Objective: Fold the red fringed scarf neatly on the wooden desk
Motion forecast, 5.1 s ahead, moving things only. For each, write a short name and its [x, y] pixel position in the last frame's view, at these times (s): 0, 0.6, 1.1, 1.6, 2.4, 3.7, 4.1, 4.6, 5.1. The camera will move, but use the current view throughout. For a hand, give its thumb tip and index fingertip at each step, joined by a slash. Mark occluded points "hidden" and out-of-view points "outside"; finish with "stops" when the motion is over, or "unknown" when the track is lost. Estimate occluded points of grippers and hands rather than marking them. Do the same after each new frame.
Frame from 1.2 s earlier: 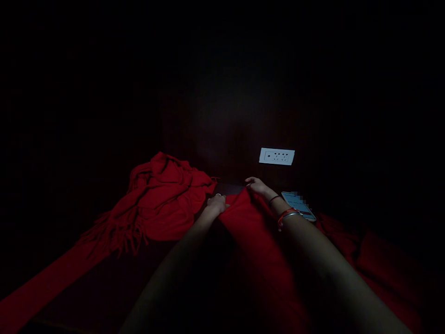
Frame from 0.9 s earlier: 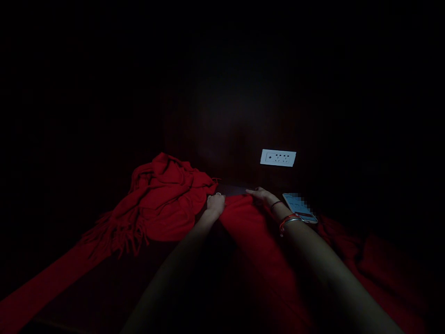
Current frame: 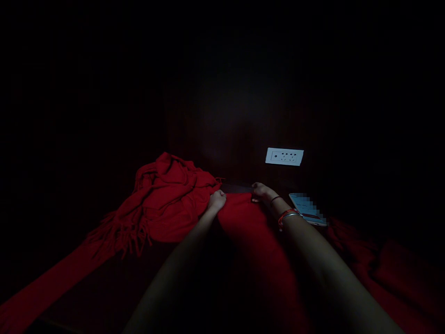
left hand: [224, 196]/[225, 198] [224, 192]/[224, 193] [227, 193]/[225, 187] [227, 199]/[227, 193] [228, 194]/[227, 196] [225, 201]/[227, 197] [222, 198]/[221, 197] [208, 203]/[214, 196] [234, 205]/[230, 198]
right hand: [248, 196]/[247, 190] [243, 181]/[237, 180] [244, 189]/[242, 182] [248, 213]/[245, 206] [243, 188]/[242, 180] [253, 181]/[252, 172] [254, 183]/[252, 177] [242, 193]/[238, 187] [241, 214]/[243, 202]

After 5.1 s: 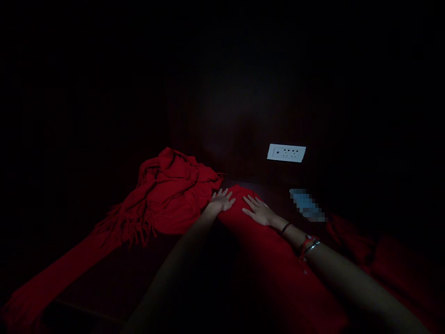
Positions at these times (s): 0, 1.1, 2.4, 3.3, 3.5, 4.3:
red scarf folded into a long strip: [260, 238] [263, 245] [264, 260] [274, 252] [276, 248] [272, 253]
left hand: [235, 201]/[232, 193] [241, 207]/[238, 197] [255, 231]/[255, 217] unknown
right hand: [242, 209]/[244, 197] [254, 218]/[256, 208] [296, 256]/[295, 231] [413, 269]/[394, 261] [426, 210]/[399, 213] [368, 272]/[342, 244]

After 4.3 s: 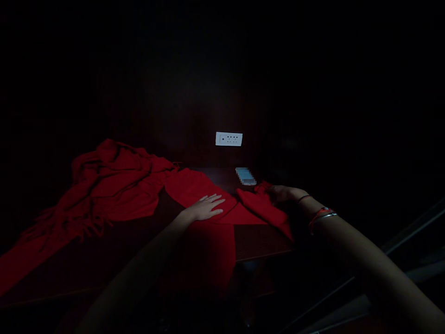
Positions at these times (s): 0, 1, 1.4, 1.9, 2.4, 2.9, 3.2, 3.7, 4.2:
left hand: [222, 212]/[225, 200] [225, 202]/[227, 197] [223, 209]/[219, 194] [210, 200]/[202, 191] [204, 194]/[198, 189] [201, 197]/[194, 189] [204, 196]/[200, 187] [210, 204]/[206, 194] [211, 204]/[206, 192]
right hand: [271, 203]/[262, 194] [247, 211]/[239, 199] unknown

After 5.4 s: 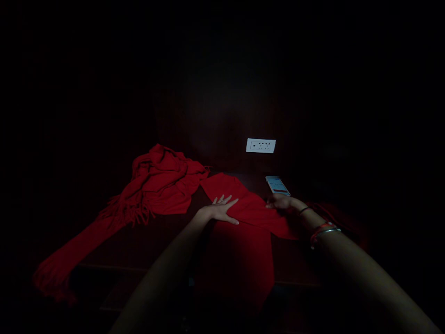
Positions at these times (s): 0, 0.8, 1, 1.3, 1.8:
left hand: [238, 226]/[237, 200] [237, 226]/[238, 202] [238, 220]/[237, 201] [242, 208]/[234, 197] unknown

